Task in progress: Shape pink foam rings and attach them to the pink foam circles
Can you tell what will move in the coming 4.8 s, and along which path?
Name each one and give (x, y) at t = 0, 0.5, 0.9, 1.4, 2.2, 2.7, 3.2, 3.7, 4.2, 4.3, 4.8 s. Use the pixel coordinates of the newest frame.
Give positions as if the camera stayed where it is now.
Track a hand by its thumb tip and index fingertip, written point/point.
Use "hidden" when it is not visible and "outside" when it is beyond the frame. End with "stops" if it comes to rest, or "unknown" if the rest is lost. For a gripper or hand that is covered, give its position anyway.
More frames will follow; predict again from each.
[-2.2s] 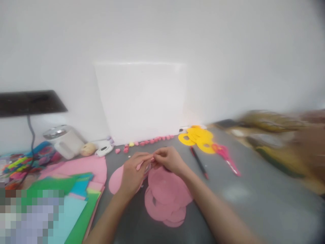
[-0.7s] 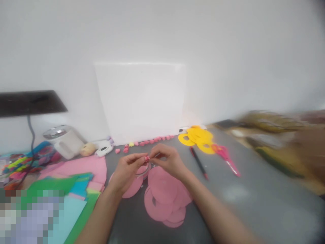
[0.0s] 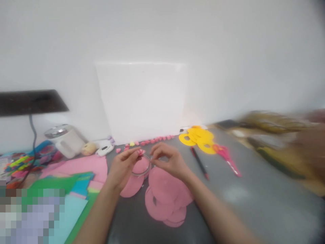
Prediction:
small rolled pink flower: (141, 153) (146, 156) (146, 155) (146, 156) (150, 161) (148, 156) stops
left hand: (141, 152)/(141, 150) (146, 155)/(146, 152) (145, 153)/(146, 152) (146, 154)/(146, 153) (148, 160)/(151, 160) (148, 156)/(148, 154) (146, 154)/(148, 154) (149, 157)/(149, 154) (150, 159)/(149, 154) (150, 158)/(149, 154) (147, 156)/(147, 155)
right hand: (151, 160)/(153, 162) (152, 155)/(150, 157) (152, 158)/(149, 160) (152, 158)/(150, 161) (149, 159)/(154, 159) (148, 161)/(147, 157) stops

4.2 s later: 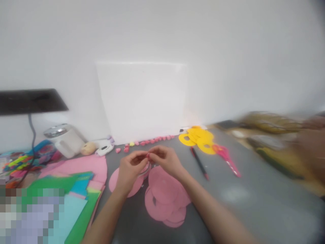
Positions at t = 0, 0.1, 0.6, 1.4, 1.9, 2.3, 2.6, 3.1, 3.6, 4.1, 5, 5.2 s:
small rolled pink flower: (148, 156) (148, 156) (147, 157) (148, 158) (148, 157) (155, 147) (159, 145) (158, 143) (155, 142) stops
left hand: (150, 159)/(149, 154) (150, 158)/(149, 154) (147, 156)/(147, 155) (148, 156)/(147, 155) (147, 156)/(146, 155) (143, 154)/(144, 154) (140, 159)/(143, 159) (139, 160)/(143, 161) (137, 159)/(142, 160) (139, 160)/(144, 162) (148, 159)/(149, 167) (147, 156)/(149, 163)
right hand: (150, 155)/(148, 155) (150, 155)/(149, 155) (148, 159)/(147, 156) (150, 156)/(147, 156) (148, 162)/(148, 154) (157, 151)/(156, 147) (162, 147)/(161, 146) (160, 145)/(160, 145) (156, 145)/(156, 145) (167, 163)/(163, 163) (169, 178)/(169, 178) (166, 174)/(169, 175)

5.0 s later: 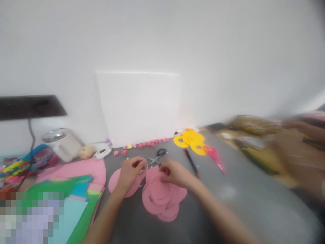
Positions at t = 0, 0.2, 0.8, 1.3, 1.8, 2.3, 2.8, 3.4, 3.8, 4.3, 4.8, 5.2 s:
pink foam spiral strip: (158, 190) (158, 190) (152, 165) (148, 155) (143, 156) (143, 163) (142, 157) (137, 156) (143, 166) (156, 142) (162, 139) (161, 138)
left hand: (145, 161)/(147, 168) (144, 158)/(147, 164) (133, 151)/(151, 161) (127, 148)/(148, 150) (134, 149)/(142, 152) (141, 155)/(139, 150) (139, 154)/(139, 148) (131, 150)/(131, 147) (144, 157)/(144, 154) (150, 164)/(149, 158) (157, 174)/(159, 167) (156, 185)/(160, 186)
right hand: (165, 178)/(165, 178) (163, 174)/(165, 175) (155, 139)/(155, 137) (152, 148)/(151, 143) (153, 150)/(150, 150) (146, 159)/(146, 157) (150, 154)/(148, 151) (159, 168)/(154, 161) (154, 153)/(151, 156) (162, 143)/(161, 143) (167, 139)/(165, 138) (167, 139)/(165, 139)

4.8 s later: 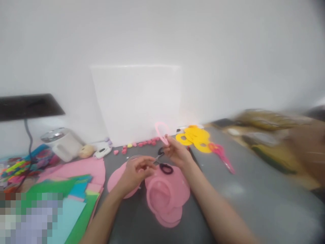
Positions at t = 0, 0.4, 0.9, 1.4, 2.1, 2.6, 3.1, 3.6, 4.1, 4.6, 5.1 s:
pink foam spiral strip: (162, 137) (161, 136) (157, 177) (146, 149) (139, 154) (145, 153) (139, 159) (139, 162) (134, 163) (135, 166) (135, 166)
black-handled scissors: (161, 161) (161, 161) (161, 161) (161, 161) (161, 161) (161, 161) (160, 160) (162, 159) (160, 140) (156, 160) (158, 162)
left hand: (157, 174)/(159, 167) (157, 186)/(161, 187) (153, 169)/(154, 160) (146, 156)/(147, 151) (145, 158)/(142, 152) (149, 163)/(148, 150) (135, 151)/(138, 150) (135, 152)/(137, 155) (131, 150)/(133, 156) (134, 151)/(135, 159) (134, 151)/(135, 160)
right hand: (168, 137)/(166, 136) (168, 137)/(166, 137) (167, 138)/(165, 138) (151, 155)/(150, 153) (150, 153)/(149, 152) (149, 154)/(150, 150) (165, 164)/(159, 159) (169, 164)/(162, 155) (165, 143)/(158, 138) (160, 171)/(149, 158) (156, 171)/(149, 166)

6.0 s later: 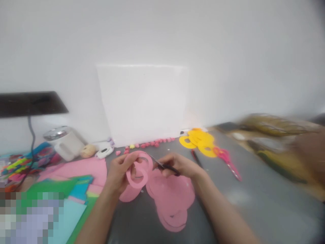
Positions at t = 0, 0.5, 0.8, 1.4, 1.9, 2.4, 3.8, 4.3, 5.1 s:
pink foam spiral strip: (139, 169) (137, 172) (138, 169) (142, 171) (144, 174) (145, 176) (145, 177) (145, 177) (147, 171)
black-handled scissors: (164, 165) (168, 158) (167, 157) (179, 156) stops
left hand: (138, 153)/(139, 162) (140, 153)/(143, 159) (141, 153)/(145, 158) (146, 157)/(147, 164) (150, 160)/(150, 163) (150, 158)/(148, 164) (150, 160)/(148, 164) (150, 160)/(148, 165) (150, 166)/(148, 152)
right hand: (161, 178)/(154, 171) (167, 164)/(160, 153) (171, 165)/(166, 154) (159, 155)/(156, 159) (151, 161)/(154, 168) (153, 163)/(148, 160) (153, 163)/(149, 165) (152, 163)/(150, 165) (155, 158)/(154, 161)

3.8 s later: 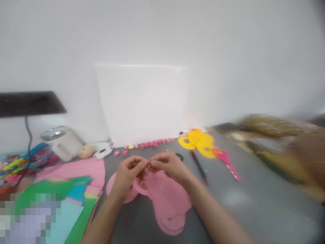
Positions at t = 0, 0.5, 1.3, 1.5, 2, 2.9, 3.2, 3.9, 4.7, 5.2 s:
left hand: (148, 161)/(146, 165) (148, 161)/(147, 166) (148, 167)/(146, 153) (150, 168)/(147, 150) (150, 168)/(147, 149) (149, 162)/(150, 162) (149, 161)/(149, 168) (148, 161)/(148, 167) (150, 163)/(152, 169) (152, 166)/(154, 175)
right hand: (151, 163)/(148, 165) (151, 164)/(149, 166) (153, 158)/(152, 162) (153, 159)/(153, 161) (153, 161)/(153, 163) (152, 161)/(152, 163) (151, 163)/(153, 164) (153, 159)/(151, 153) (152, 164)/(153, 153) (152, 174)/(153, 160)

